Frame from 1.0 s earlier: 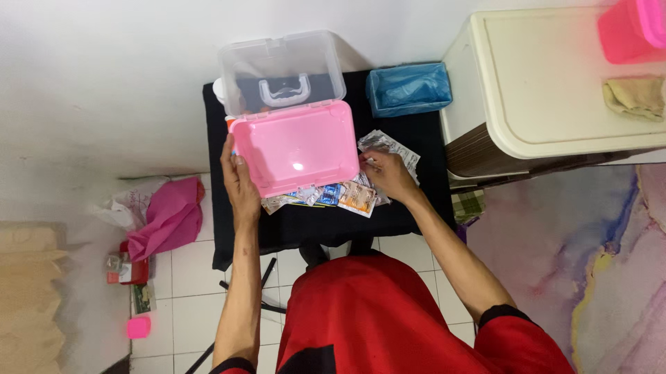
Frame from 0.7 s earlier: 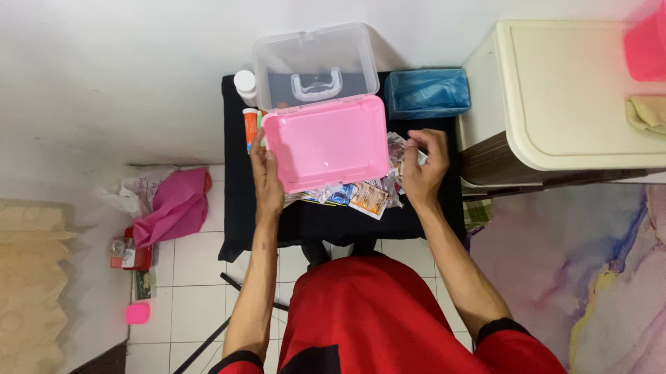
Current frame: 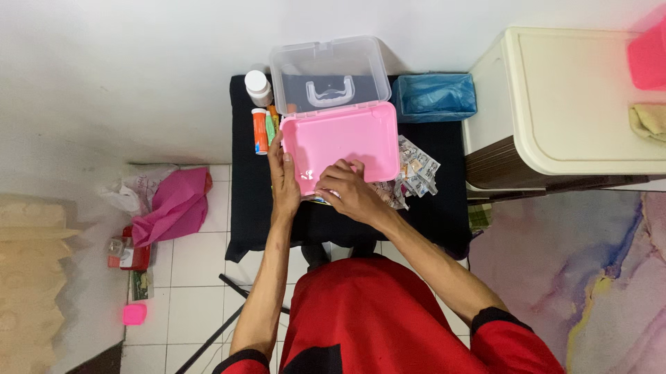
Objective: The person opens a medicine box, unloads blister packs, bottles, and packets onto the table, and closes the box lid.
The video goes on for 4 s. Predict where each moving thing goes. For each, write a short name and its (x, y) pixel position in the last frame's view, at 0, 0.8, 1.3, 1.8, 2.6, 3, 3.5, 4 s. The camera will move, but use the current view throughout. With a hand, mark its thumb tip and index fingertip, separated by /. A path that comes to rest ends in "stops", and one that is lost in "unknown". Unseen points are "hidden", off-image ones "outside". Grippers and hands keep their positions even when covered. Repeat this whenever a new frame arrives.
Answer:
pink medicine box with clear lid: (340, 143) (327, 149) (346, 150) (353, 161) (344, 143) (344, 141) (346, 143) (345, 147)
left hand: (287, 153)/(281, 132) (273, 155)/(269, 134) (292, 148)/(289, 126) (296, 147)/(297, 128) (302, 143)/(285, 117) (284, 143)/(285, 122) (308, 164)/(284, 125) (308, 168)/(289, 126)
right hand: (317, 197)/(317, 193) (393, 166)/(387, 159) (399, 107)/(398, 89) (411, 124)/(420, 96) (411, 167)/(405, 119) (406, 159)/(406, 121) (391, 165)/(406, 123) (389, 171)/(407, 129)

